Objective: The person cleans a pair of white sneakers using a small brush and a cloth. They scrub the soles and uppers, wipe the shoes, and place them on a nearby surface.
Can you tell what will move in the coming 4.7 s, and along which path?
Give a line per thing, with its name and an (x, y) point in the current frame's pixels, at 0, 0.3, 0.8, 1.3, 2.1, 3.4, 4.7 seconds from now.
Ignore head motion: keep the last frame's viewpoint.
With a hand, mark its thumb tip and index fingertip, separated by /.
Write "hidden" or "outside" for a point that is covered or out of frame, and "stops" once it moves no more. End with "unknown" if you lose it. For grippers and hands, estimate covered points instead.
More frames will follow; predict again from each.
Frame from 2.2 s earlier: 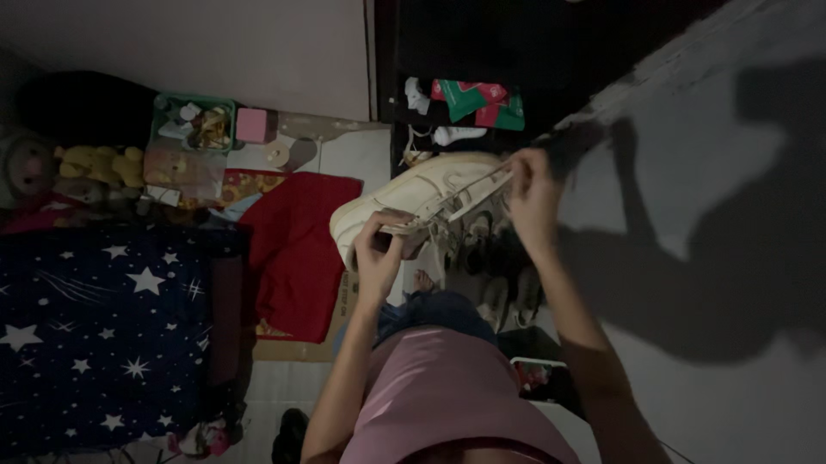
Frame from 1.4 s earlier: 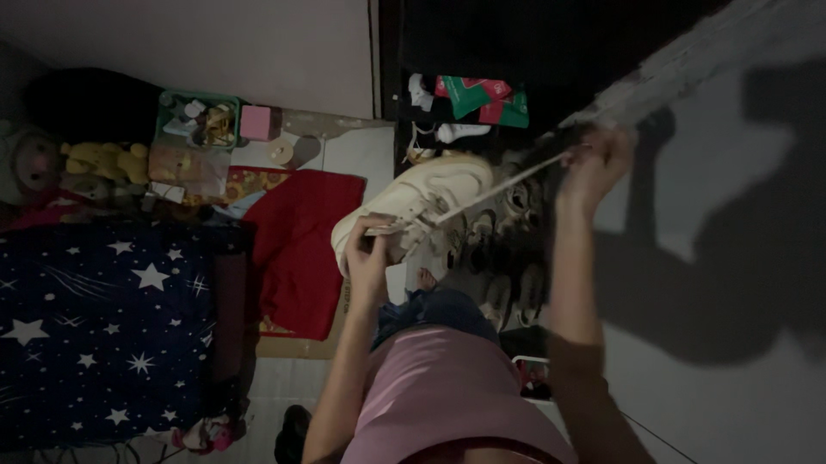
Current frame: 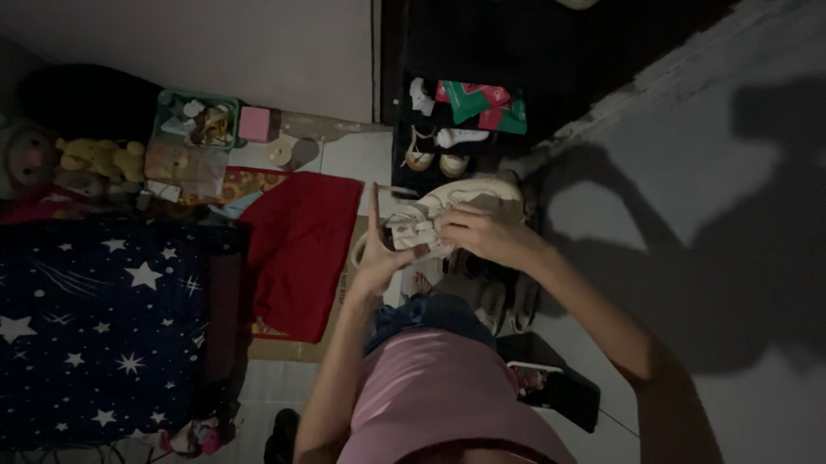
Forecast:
white sneaker: (445, 219) (434, 230) (429, 230) (435, 215) (431, 216) (394, 193) (432, 197)
white shoelace: (423, 229) (421, 225) (421, 223) (436, 218) (441, 218) (427, 217) (457, 231)
left hand: (427, 246)/(376, 182) (421, 242)/(385, 175) (415, 243)/(379, 165) (441, 227)/(425, 188) (431, 224)/(428, 216) (406, 229)/(408, 222) (390, 193)/(391, 193)
right hand: (448, 247)/(443, 240) (453, 245)/(445, 239) (447, 264)/(441, 241) (444, 239)/(454, 232) (462, 261)/(468, 260) (438, 266)/(443, 234) (499, 272)/(516, 271)

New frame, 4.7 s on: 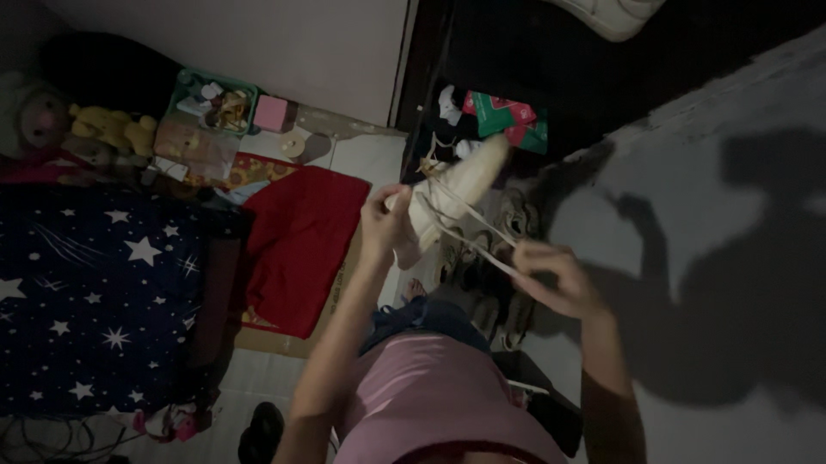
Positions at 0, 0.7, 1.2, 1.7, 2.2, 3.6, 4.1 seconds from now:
white sneaker: (449, 200) (422, 189) (461, 228) (484, 258) (477, 254) (423, 215) (431, 228)
white shoelace: (475, 235) (471, 240) (486, 242) (504, 274) (500, 269) (431, 219) (437, 233)
left hand: (409, 191)/(408, 191) (426, 202)/(419, 197) (465, 263)/(472, 267) (482, 292)/(492, 295) (477, 288)/(491, 288) (430, 232)/(418, 221) (436, 240)/(424, 230)
right hand: (513, 279)/(529, 280) (517, 306)/(531, 296) (493, 219)/(498, 184) (460, 228)/(446, 197) (446, 228)/(429, 202) (452, 220)/(441, 209) (451, 241)/(450, 229)

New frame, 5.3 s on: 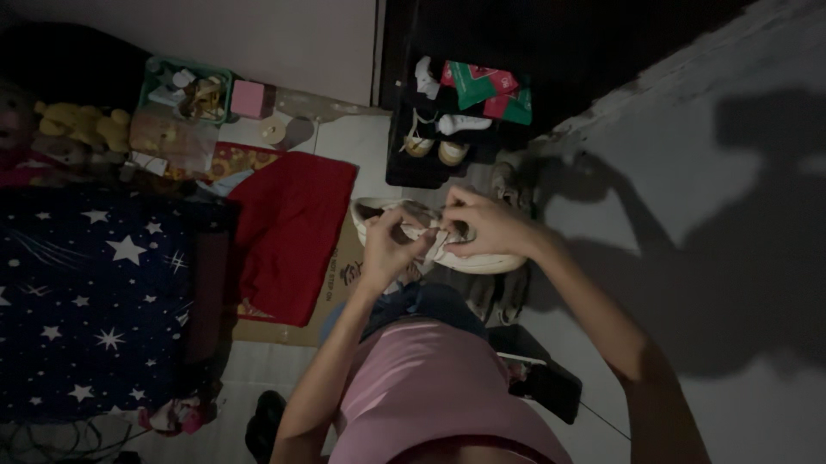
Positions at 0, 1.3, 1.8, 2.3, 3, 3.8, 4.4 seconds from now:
white sneaker: (436, 237) (437, 236) (431, 232) (439, 244) (426, 227) (413, 212) (386, 197)
white shoelace: (436, 233) (437, 228) (436, 230) (460, 202) (431, 223) (418, 221) (411, 214)
left hand: (433, 232)/(423, 231) (433, 226)/(427, 224) (424, 231)/(417, 221) (438, 244)/(422, 237) (422, 220)/(404, 212) (410, 208)/(396, 206) (386, 193)/(375, 190)
right hand: (449, 253)/(457, 231) (446, 229)/(443, 215) (445, 227)/(441, 212) (449, 147)/(445, 122) (439, 242)/(441, 237) (409, 260)/(420, 251) (423, 264)/(437, 252)

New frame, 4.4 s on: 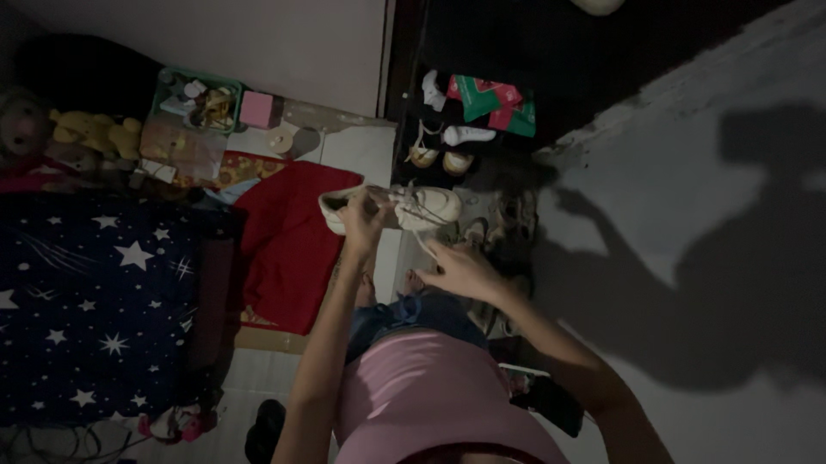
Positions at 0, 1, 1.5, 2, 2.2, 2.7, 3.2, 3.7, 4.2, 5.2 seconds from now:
white sneaker: (391, 209) (380, 198) (406, 199) (411, 199) (416, 195) (408, 191) (422, 209) (426, 213) (425, 209) (431, 193)
white shoelace: (416, 226) (407, 222) (425, 233) (431, 247) (437, 242) (437, 182) (446, 203) (444, 203) (447, 206) (439, 195)
left hand: (390, 204)/(380, 201) (375, 187)/(364, 186) (390, 188)/(380, 187) (425, 201)/(416, 198) (420, 200)/(404, 199) (418, 225)/(418, 222) (428, 250)/(432, 242) (428, 237)/(435, 230) (429, 245)/(441, 231) (423, 209)/(413, 180)
right hand: (427, 275)/(441, 264) (427, 277)/(416, 262) (448, 290)/(455, 297) (462, 290)/(442, 279) (442, 290)/(442, 297) (445, 202)/(448, 192) (447, 185)/(437, 191) (453, 180)/(444, 167) (453, 211)/(460, 200) (456, 213)/(450, 189)

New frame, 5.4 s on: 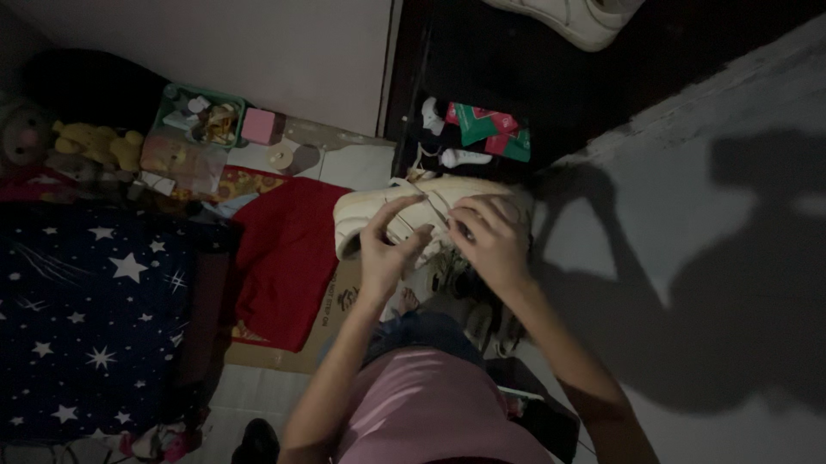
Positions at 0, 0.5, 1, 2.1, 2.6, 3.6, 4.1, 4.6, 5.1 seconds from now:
white sneaker: (429, 217) (421, 211) (411, 206) (380, 200) (397, 212) (451, 246) (440, 249) (426, 218) (398, 223)
white shoelace: (438, 213) (453, 213) (460, 220) (404, 195) (428, 207) (499, 238) (462, 264) (444, 229) (444, 212)
left hand: (428, 227)/(421, 197) (411, 220)/(408, 208) (401, 214)/(401, 204) (375, 208)/(375, 198) (395, 221)/(392, 209) (463, 265)/(459, 249) (447, 259)/(443, 236) (417, 236)/(413, 216) (402, 233)/(403, 221)
right hand: (457, 223)/(459, 213) (458, 217)/(467, 203) (492, 186)/(494, 180) (531, 184)/(531, 192) (450, 190)/(448, 181) (547, 177)/(547, 171) (461, 293)/(458, 292) (446, 236)/(457, 232) (475, 195)/(464, 185)

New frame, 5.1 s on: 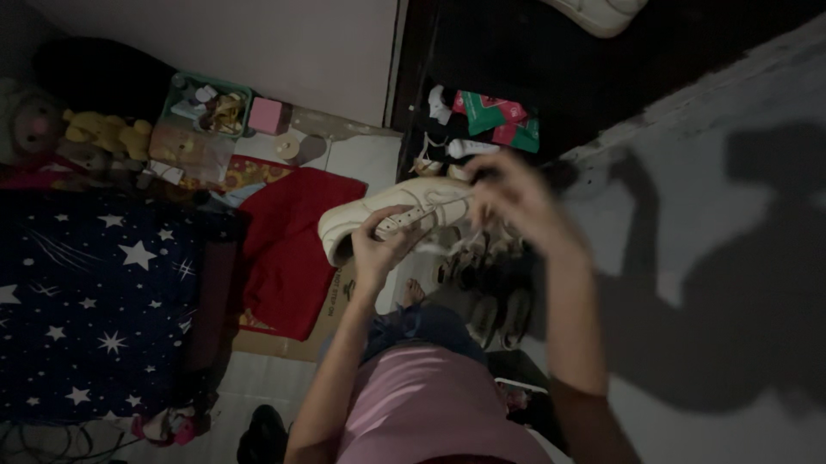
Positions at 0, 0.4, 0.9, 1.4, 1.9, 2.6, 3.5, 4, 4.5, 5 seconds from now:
white sneaker: (403, 217) (426, 241) (412, 232) (413, 219) (373, 195) (340, 197) (411, 207) (416, 203) (427, 227) (452, 244)
white shoelace: (449, 206) (447, 164) (427, 219) (429, 219) (380, 248) (446, 263) (424, 215) (425, 210) (448, 240) (456, 262)
left hand: (406, 226)/(407, 214) (408, 240)/(407, 224) (403, 233)/(403, 222) (411, 221)/(407, 215) (376, 182)/(370, 183) (350, 183)/(343, 186) (393, 202)/(394, 201) (390, 197)/(390, 204) (420, 235)/(405, 179) (442, 265)/(453, 220)
right hand: (480, 189)/(470, 179) (485, 139)/(492, 101) (434, 226)/(438, 224) (434, 237)/(435, 238) (383, 344)/(383, 343) (549, 351)/(539, 350) (414, 255)/(417, 253) (437, 235)/(433, 216) (455, 203)/(450, 195) (447, 230)/(441, 221)

